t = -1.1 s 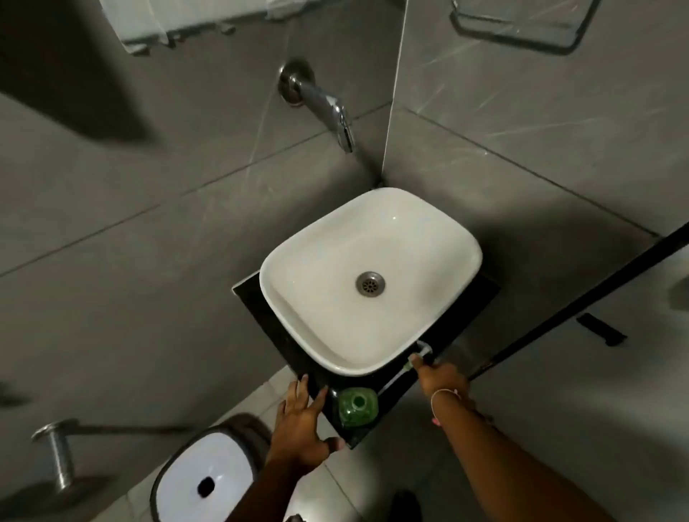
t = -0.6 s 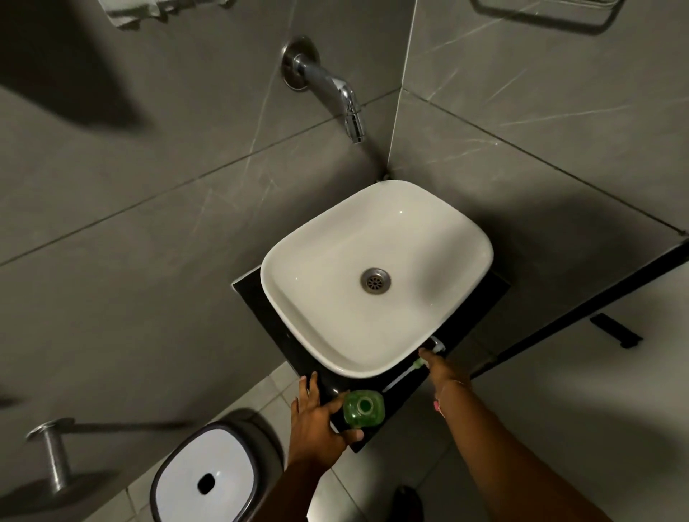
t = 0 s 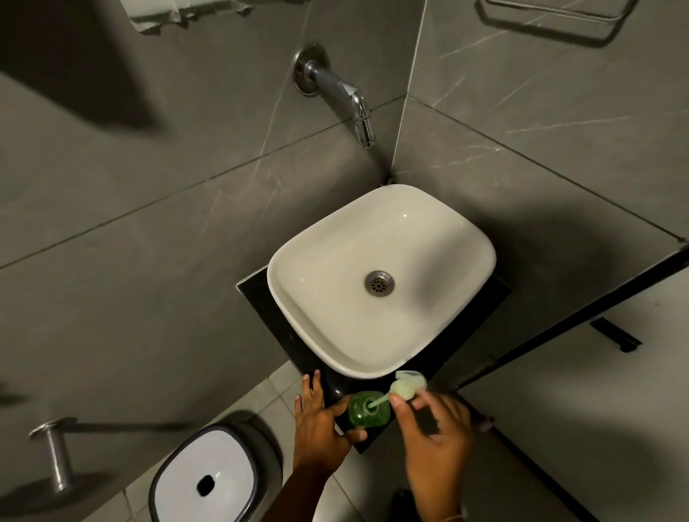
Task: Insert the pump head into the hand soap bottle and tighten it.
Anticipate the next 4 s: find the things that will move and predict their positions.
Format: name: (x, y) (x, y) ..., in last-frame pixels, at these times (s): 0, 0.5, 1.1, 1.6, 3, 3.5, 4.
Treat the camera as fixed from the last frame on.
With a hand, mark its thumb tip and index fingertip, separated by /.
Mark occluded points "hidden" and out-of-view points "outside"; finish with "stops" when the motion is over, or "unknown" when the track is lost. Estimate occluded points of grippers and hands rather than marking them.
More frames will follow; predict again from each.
white soap pump head with tube: (403, 389) (370, 402) (375, 404) stops
left hand: (369, 434)/(358, 393) (365, 433)/(352, 398) (364, 431)/(351, 403) (361, 429)/(350, 404) (367, 431)/(350, 398) (364, 431)/(350, 401) (358, 425)/(348, 399)
right hand: (393, 397)/(405, 399) (357, 415)/(372, 390) (352, 415)/(381, 414) (345, 414)/(376, 408) (358, 420)/(366, 399) (352, 418)/(373, 409) (352, 432)/(379, 385)

